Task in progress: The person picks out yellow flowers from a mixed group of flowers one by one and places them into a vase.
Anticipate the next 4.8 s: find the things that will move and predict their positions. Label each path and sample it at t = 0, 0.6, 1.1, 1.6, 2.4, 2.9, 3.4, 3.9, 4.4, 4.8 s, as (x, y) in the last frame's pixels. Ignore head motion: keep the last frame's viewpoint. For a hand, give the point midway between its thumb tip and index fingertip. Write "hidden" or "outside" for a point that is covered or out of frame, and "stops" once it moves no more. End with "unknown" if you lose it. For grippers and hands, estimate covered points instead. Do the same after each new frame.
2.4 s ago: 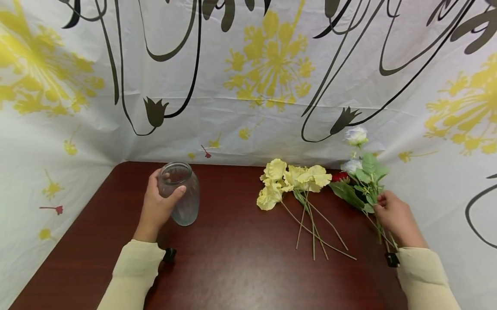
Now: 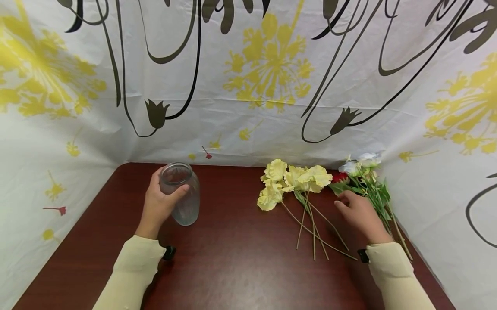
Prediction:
clear glass vase: (182, 195) (183, 195) (182, 195) (182, 194) (183, 196) (189, 199) (201, 204) (221, 210) (230, 215) (228, 213)
yellow flower with bare stem: (318, 181) (318, 181) (317, 180) (317, 179) (318, 163) (322, 152) (330, 152) (346, 155) (371, 156) (362, 154)
left hand: (182, 176) (182, 177) (182, 176) (183, 177) (183, 178) (190, 181) (204, 187) (225, 195) (236, 200) (234, 197)
right hand: (341, 200) (324, 201) (319, 199) (315, 197) (319, 185) (319, 174) (316, 175) (321, 173) (338, 165) (327, 163)

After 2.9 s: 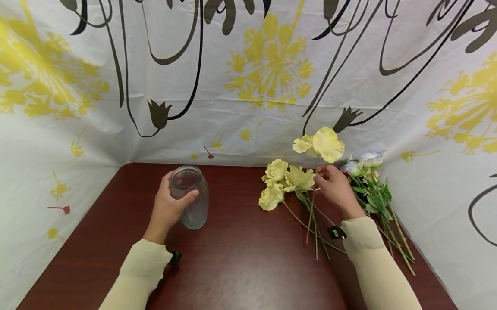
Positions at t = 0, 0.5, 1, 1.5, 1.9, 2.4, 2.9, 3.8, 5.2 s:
clear glass vase: (191, 198) (203, 203) (223, 209) (232, 214) (230, 212) (214, 206) stops
yellow flower with bare stem: (323, 152) (331, 151) (346, 154) (371, 155) (362, 153) (341, 153) (310, 156) (264, 161) (232, 172)
left hand: (192, 181) (205, 187) (227, 194) (238, 199) (235, 197) (217, 190) stops
right hand: (320, 174) (317, 174) (322, 172) (339, 164) (327, 162) (304, 160) (277, 166) (236, 181) (283, 198)

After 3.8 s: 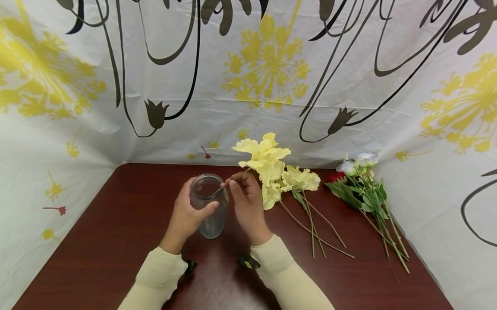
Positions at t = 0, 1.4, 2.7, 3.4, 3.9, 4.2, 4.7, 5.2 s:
yellow flower with bare stem: (261, 160) (228, 167) stops
yellow flower with bare stem: (271, 197) (268, 197) (269, 184) (277, 165) (293, 152) (307, 148) (334, 148) (349, 156)
right hand: (233, 181) (280, 197) (288, 202) (288, 183) (297, 174) (302, 169) (314, 165) (324, 165)

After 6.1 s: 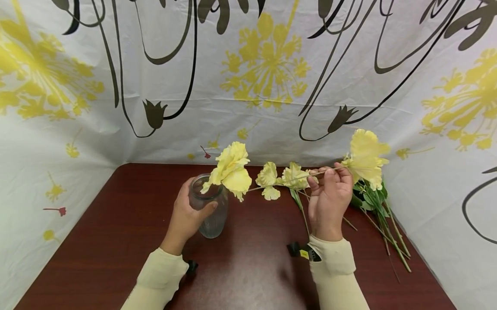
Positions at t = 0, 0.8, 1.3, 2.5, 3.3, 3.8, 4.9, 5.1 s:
yellow flower with bare stem: (361, 162) (339, 155) (309, 153) (261, 154) (239, 158) (220, 177) stops
right hand: (336, 165) (307, 160) (282, 160) (237, 167) (245, 185) (292, 188) (301, 190) (301, 194)

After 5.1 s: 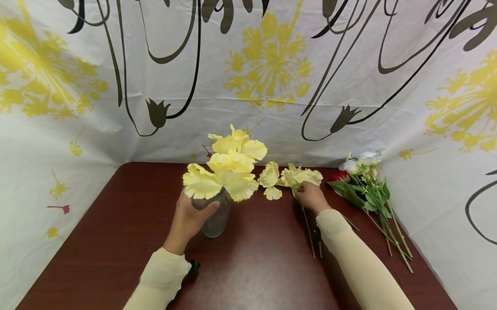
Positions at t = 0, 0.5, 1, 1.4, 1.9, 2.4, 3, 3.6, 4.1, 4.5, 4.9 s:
yellow flower with green leaf: (292, 178) (292, 178) (292, 175) (295, 171) (296, 167) (297, 161) (308, 154) (312, 157) (319, 157) (334, 155) (341, 150)
right hand: (303, 194) (305, 196) (307, 190) (306, 187) (305, 184) (303, 181) (306, 174) (305, 176) (306, 176) (312, 172) (309, 164)

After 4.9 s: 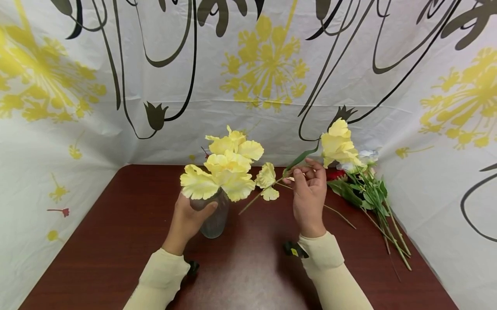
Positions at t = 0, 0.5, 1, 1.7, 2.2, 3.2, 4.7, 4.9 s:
yellow flower with green leaf: (335, 149) (330, 148) (323, 146) (337, 148) (315, 150) (250, 157) (242, 170) (242, 170)
left hand: (213, 190) (213, 190) (212, 191) (212, 191) (212, 191) (212, 189) (213, 211) (212, 199)
right hand: (306, 164) (293, 158) (282, 155) (294, 155) (274, 161) (230, 183) (302, 186) (296, 186)

